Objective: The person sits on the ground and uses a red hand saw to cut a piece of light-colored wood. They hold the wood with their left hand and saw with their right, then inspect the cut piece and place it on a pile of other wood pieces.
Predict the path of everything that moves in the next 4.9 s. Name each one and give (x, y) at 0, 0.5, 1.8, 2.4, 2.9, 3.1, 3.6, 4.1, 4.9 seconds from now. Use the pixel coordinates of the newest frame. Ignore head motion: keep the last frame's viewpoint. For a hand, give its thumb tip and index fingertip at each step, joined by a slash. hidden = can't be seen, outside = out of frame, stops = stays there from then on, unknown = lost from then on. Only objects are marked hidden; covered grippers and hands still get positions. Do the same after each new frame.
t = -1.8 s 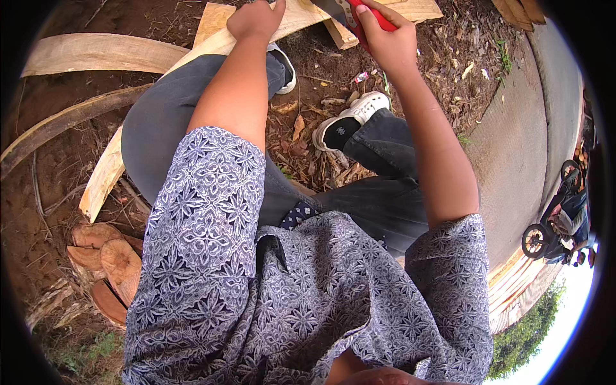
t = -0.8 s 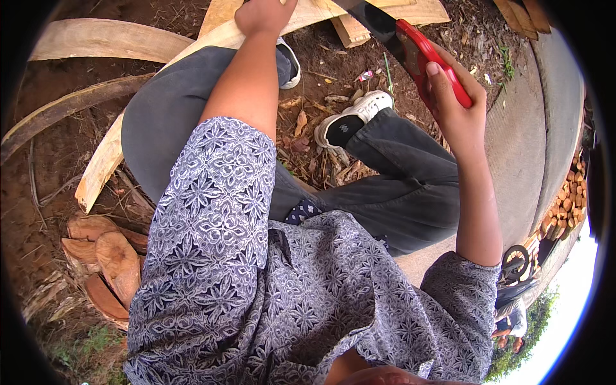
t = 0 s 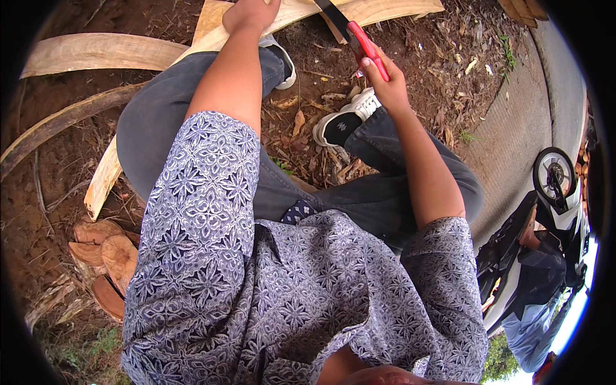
red-handled hand saw: (351, 34) (348, 24) (354, 10) (357, 34) (385, 42) (368, 27) (359, 50) (381, 28) (378, 27)
long plank with one pale and one dark face: (202, 46) (200, 45) (180, 64) (184, 62) (181, 67) (183, 67) (241, 24) (241, 31) (181, 67)
left hand: outside/(258, 9) outside/(252, 6) outside/(250, 7) outside/(257, 6) outside/(252, 5) outside/(254, 5) outside/(265, 16) (295, 3)/(276, 10) (281, 25)/(270, 6)
right hand: (362, 58)/(365, 41) (362, 51)/(366, 34) (381, 34)/(381, 20) (376, 70)/(379, 49) (416, 66)/(413, 50) (392, 52)/(391, 40) (372, 91)/(376, 69) (410, 65)/(408, 37) (406, 49)/(401, 34)

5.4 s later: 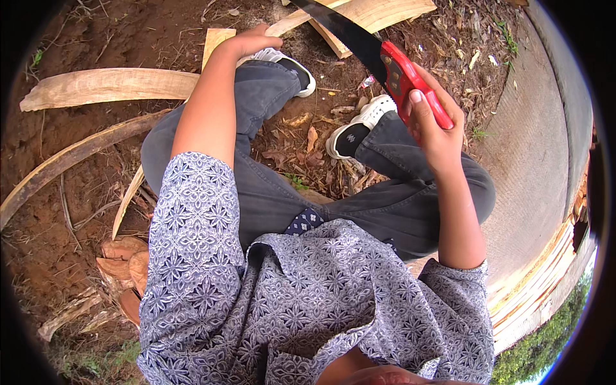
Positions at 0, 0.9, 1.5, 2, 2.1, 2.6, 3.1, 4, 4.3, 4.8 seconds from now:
red-handled hand saw: (381, 60) (346, 58) (356, 34) (420, 23) (478, 41) (511, 88) (483, 32) (490, 52) (499, 73) (508, 97)
long plank with one pale and one dark face: (193, 96) (238, 52) (193, 98) (200, 85) (200, 81) (218, 84) (229, 94) (231, 91) (215, 91) (228, 73)
left hand: (280, 45)/(271, 31) (274, 41)/(273, 40) (283, 44)/(269, 29) (277, 45)/(254, 16) (276, 46)/(255, 17) (284, 25)/(262, 35) (294, 40)/(274, 47) (288, 42)/(268, 50) (283, 72)/(275, 39) (257, 43)/(262, 44)
right hand: (412, 92)/(411, 70) (361, 101)/(370, 75) (384, 49)/(383, 34) (446, 38)/(437, 14) (503, 45)/(494, 22) (559, 74)/(540, 40) (533, 61)/(509, 32) (531, 77)/(511, 48) (540, 60)/(523, 37) (544, 68)/(534, 44)

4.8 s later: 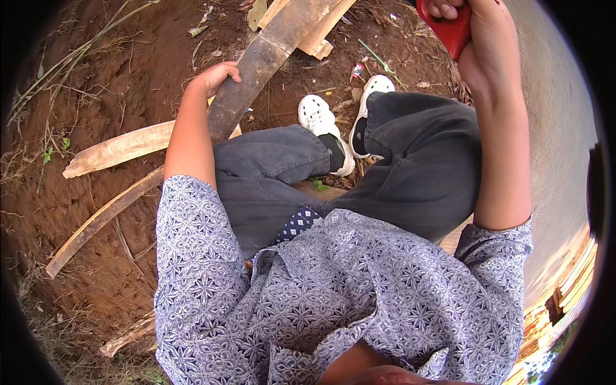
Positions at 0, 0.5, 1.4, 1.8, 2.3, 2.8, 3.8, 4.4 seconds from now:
red-handled hand saw: (445, 21) (429, 8) outside outside outside outside outside (337, 11)
long plank with one pale and one dark face: (227, 108) (218, 134) (188, 204) stops
short wood piece with a dark face: hidden hidden (266, 37) (257, 21) outside (250, 15) (225, 98) (212, 58)
short yellowish wood piece: (235, 131) (235, 131) (235, 131) (235, 131) (235, 131) (235, 131) hidden (183, 83)
left hand: (238, 76)/(244, 74) (260, 55)/(252, 76) (294, 60)/(246, 49) (284, 41)/(249, 27) (321, 23)/outside (264, 41)/(230, 33) (242, 105)/(213, 112) (211, 60)/(216, 56)
right hand: outside outside outside outside outside outside outside (333, 60)/(316, 34)

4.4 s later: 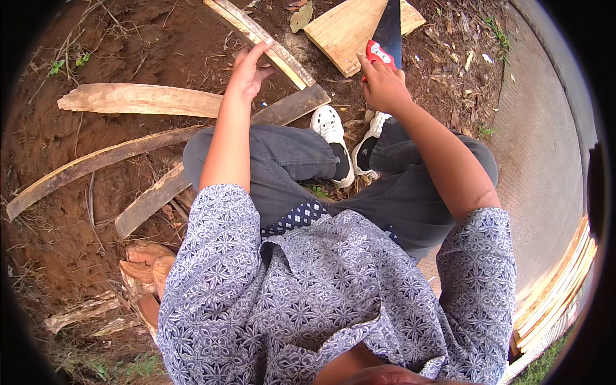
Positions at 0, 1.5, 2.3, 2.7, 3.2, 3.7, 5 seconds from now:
red-handled hand saw: (385, 43) (361, 31) stops
short wood piece with a dark face: (265, 40) (310, 101) (355, 82) (374, 72) (369, 77) (401, 63) (367, 79)
short yellowish wood piece: (256, 44) (294, 123) (336, 96) (352, 85) (349, 89) (378, 76) (349, 83)
long narrow wood strip with bark: (104, 157) (104, 157) (104, 157) (101, 159) (97, 167) (107, 121) (217, 72)
left hand: (267, 41)/(267, 41) (324, 132)/(318, 100) (104, 152)/(109, 183) (124, 143)/(126, 150) (120, 151)/(120, 154) (85, 141)/(98, 113) (262, 47)/(249, 41)
right hand: (367, 81)/(361, 55) (337, 153)/(330, 117) (352, 138)/(348, 112) (365, 110)/(359, 96) (359, 118)/(354, 100) (375, 113)/(373, 86) (355, 125)/(357, 100)

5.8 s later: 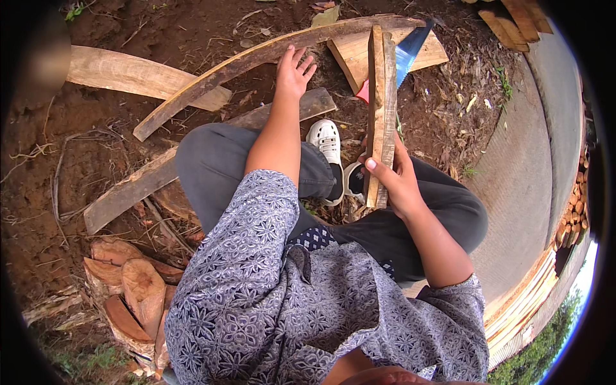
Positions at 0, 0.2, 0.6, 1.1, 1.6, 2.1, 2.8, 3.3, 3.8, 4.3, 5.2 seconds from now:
short wood piece with a dark face: (388, 117) (384, 119) (386, 122) (387, 126) (444, 133) (478, 146) (445, 130) (341, 112) (360, 93) (350, 92) (335, 99)
short yellowish wood piece: (375, 116) (373, 119) (374, 120) (376, 123) (430, 124) (465, 135) (433, 123) (326, 122) (302, 113) stops
long narrow wood strip with bark: (269, 50) (270, 49) (282, 39) (284, 45) (338, 46) (374, 59) (394, 53) stops
left hand: (293, 47)/(293, 47) (292, 46)/(293, 47) (304, 38)/(296, 26) (268, 70)/(255, 55) (352, 62)/(336, 50) (389, 75)/(371, 56) (318, 17)/(317, 22) (329, 87)/(335, 88) (292, 93)/(294, 93) stops
right hand: (367, 162)/(381, 127) (365, 165)/(382, 126) (368, 163)/(382, 128) (372, 171)/(385, 127) (421, 168)/(420, 133) (466, 158)/(441, 137) (422, 144)/(422, 122) (336, 153)/(363, 115) (351, 118)/(370, 100) (340, 125)/(367, 101) (337, 117)/(360, 95)

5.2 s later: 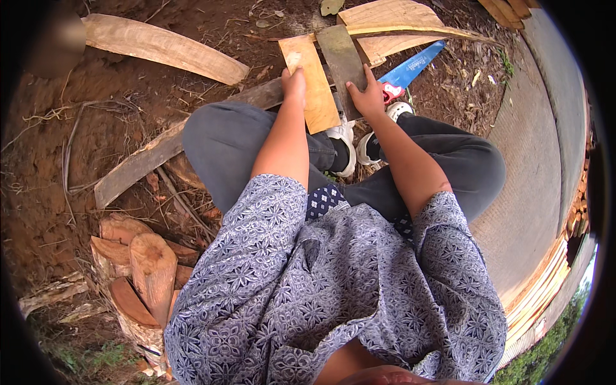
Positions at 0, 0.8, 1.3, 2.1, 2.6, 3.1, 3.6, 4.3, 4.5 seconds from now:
left hand: (300, 65)/(301, 65) (294, 67)/(294, 65) (297, 65)/(297, 65) (296, 66)/(296, 64) (297, 65)/(295, 64) (297, 65)/(295, 64) (299, 63)/(297, 64) (295, 56)/(315, 58) (297, 56)/(320, 58)
right hand: (347, 85)/(367, 65) (340, 87)/(355, 66) (342, 87)/(356, 66) (340, 89)/(356, 68) (342, 87)/(355, 67) (343, 85)/(356, 66) (349, 75)/(359, 65) (363, 62)/(353, 82) (363, 61)/(352, 80)

